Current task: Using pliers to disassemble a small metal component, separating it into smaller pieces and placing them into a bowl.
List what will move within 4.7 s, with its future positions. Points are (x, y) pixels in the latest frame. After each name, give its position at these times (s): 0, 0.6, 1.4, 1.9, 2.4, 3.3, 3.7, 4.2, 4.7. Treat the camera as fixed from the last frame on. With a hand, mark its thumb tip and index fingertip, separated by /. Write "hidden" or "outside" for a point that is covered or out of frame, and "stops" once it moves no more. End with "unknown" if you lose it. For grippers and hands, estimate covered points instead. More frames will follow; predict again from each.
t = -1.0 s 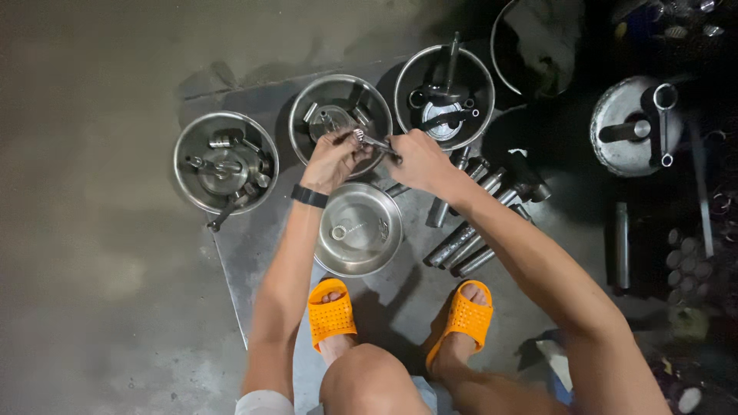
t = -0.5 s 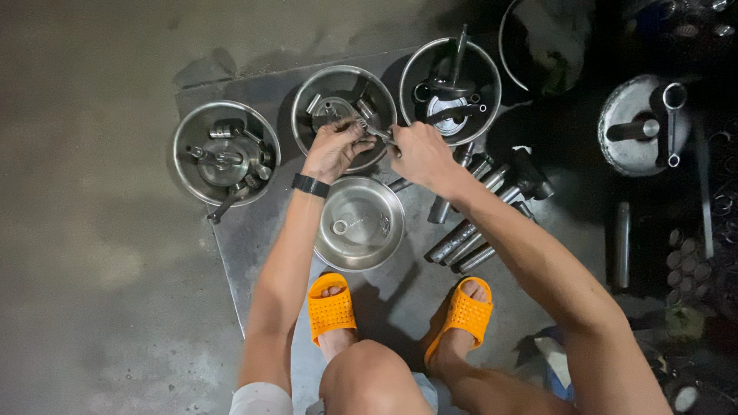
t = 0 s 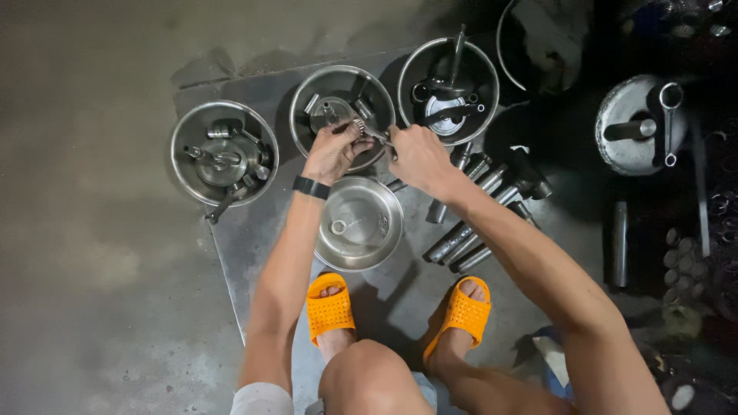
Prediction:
metal pliers: (382, 137) (382, 140) (384, 141) (383, 140) (382, 137) (383, 140) (383, 139) (385, 134) (472, 144)
small metal roller bearing cage: (357, 126) (358, 128) (359, 129) (361, 127) (362, 125) (361, 128) (362, 128) (364, 126) (372, 129)
left hand: (362, 129)/(364, 124) (364, 132)/(362, 129) (363, 134)/(365, 129) (364, 131)/(367, 129) (366, 128)/(368, 124) (366, 132)/(367, 130) (366, 131)/(366, 128) (369, 134)/(366, 130) (381, 130)/(375, 131)
right hand: (397, 162)/(399, 157) (400, 160)/(401, 157) (396, 165)/(405, 168) (402, 159)/(405, 161) (399, 162)/(402, 160) (401, 163)/(406, 168) (404, 163)/(405, 163) (408, 160)/(404, 148) (486, 160)/(491, 156)

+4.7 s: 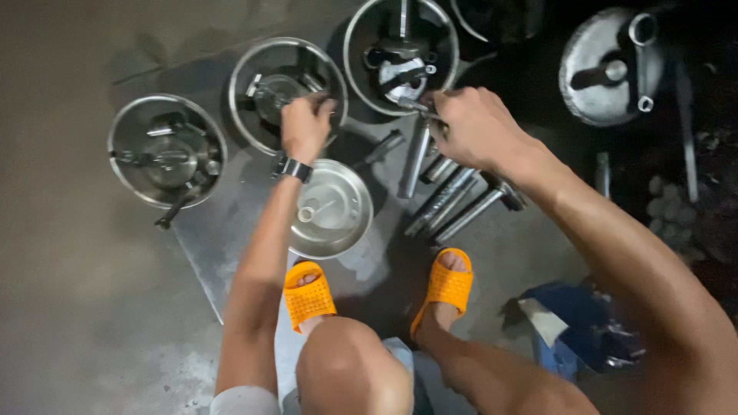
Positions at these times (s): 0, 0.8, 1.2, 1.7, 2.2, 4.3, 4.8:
metal pliers: (424, 111) (504, 240) stops
small metal roller bearing cage: (322, 106) (286, 122) (274, 130) (311, 122) (323, 160) hidden outside
khaki cloth rag: hidden hidden hidden hidden hidden (512, 135) outside
left hand: (330, 107)/(325, 108) (280, 138)/(266, 102) (272, 151)/(263, 110) (312, 138)/(310, 103) (325, 175)/(321, 143) unknown
right hand: (434, 129)/(441, 124) (508, 239)/(533, 224) (487, 274)/(506, 266) (485, 322)/(503, 318) (436, 241)/(433, 231) (542, 95)/(568, 103) outside

